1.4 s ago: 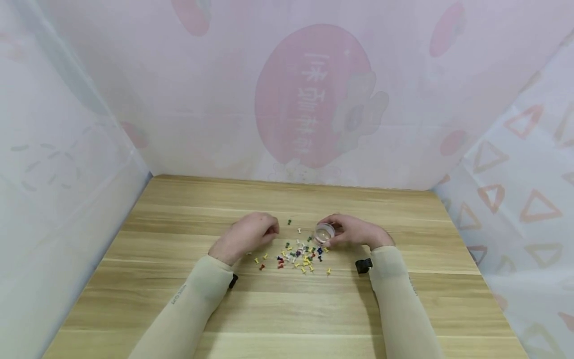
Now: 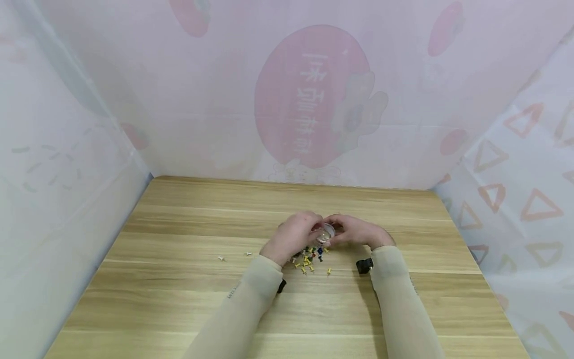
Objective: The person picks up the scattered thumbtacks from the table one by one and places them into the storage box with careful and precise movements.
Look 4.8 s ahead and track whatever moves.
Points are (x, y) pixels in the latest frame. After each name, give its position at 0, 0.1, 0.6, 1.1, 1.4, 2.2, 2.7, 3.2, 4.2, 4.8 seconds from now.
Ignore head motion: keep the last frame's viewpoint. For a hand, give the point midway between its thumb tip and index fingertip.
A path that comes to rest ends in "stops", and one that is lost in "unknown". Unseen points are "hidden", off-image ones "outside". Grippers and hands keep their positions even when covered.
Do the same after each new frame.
green thumbtack: (291, 222) (291, 222) (291, 222) (291, 222) (291, 222) (289, 225) (293, 226) (316, 231) hidden hidden
left hand: (315, 231) (312, 230) (296, 221) (288, 225) (287, 227) (281, 230) (285, 228) (309, 234) (303, 229) (286, 234)

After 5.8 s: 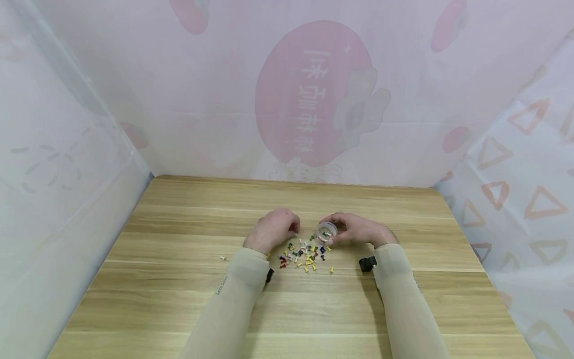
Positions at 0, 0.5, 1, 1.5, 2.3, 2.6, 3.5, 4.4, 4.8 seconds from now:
white thumbtack: (296, 234) (309, 228) hidden hidden hidden hidden hidden hidden hidden
white thumbtack: (300, 241) (300, 241) (300, 241) (300, 241) (300, 241) (301, 239) (306, 231) hidden hidden
left hand: (289, 234) (303, 230) (319, 230) (317, 227) (295, 237) (294, 241) (301, 231) (318, 227) (317, 230)

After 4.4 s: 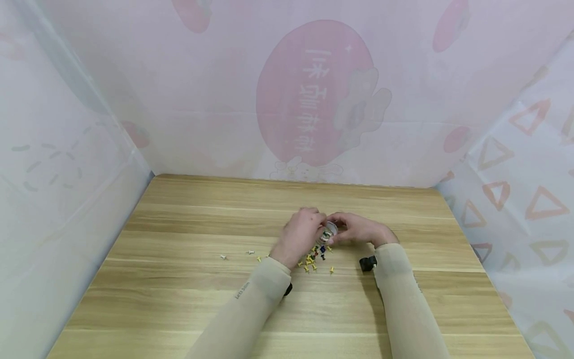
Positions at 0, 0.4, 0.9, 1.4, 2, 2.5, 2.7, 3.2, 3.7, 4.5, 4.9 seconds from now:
white thumbtack: hidden hidden hidden hidden (310, 241) (310, 239) (311, 236) (320, 230) hidden hidden hidden
left hand: (318, 227) (317, 230) (305, 231) (299, 241) (300, 244) (299, 241) (300, 238) (316, 230) (319, 232) (298, 239) (296, 245)

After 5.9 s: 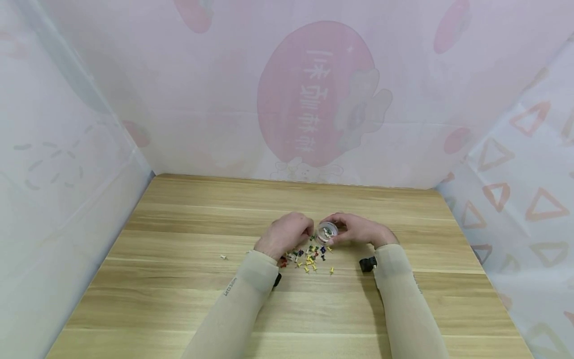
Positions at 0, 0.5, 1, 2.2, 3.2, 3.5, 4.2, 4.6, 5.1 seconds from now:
green thumbtack: hidden hidden hidden (291, 243) (299, 234) (306, 229) hidden hidden hidden
left hand: (302, 236) (313, 231) (319, 233) (284, 244) (292, 234) (300, 230) (318, 233) (317, 233) (301, 236)

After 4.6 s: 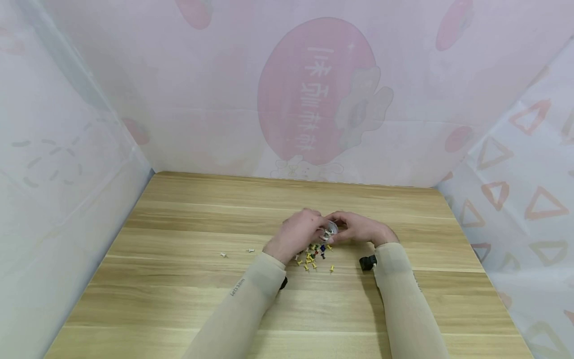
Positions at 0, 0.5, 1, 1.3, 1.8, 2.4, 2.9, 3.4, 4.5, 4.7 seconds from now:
left hand: (318, 231) (302, 234) (305, 246) (306, 248) (305, 245) (312, 231) (319, 229) (311, 231) (298, 251) (299, 250)

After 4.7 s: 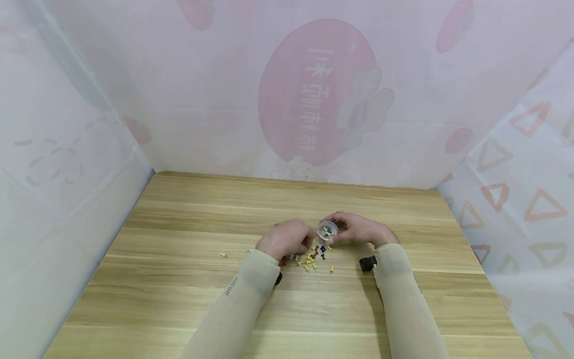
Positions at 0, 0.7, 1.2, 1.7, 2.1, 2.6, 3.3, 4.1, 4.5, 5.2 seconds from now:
left hand: (299, 251) (306, 234) (313, 230) (316, 233) (310, 232) (297, 242) (295, 251) (298, 246) (308, 235) (318, 232)

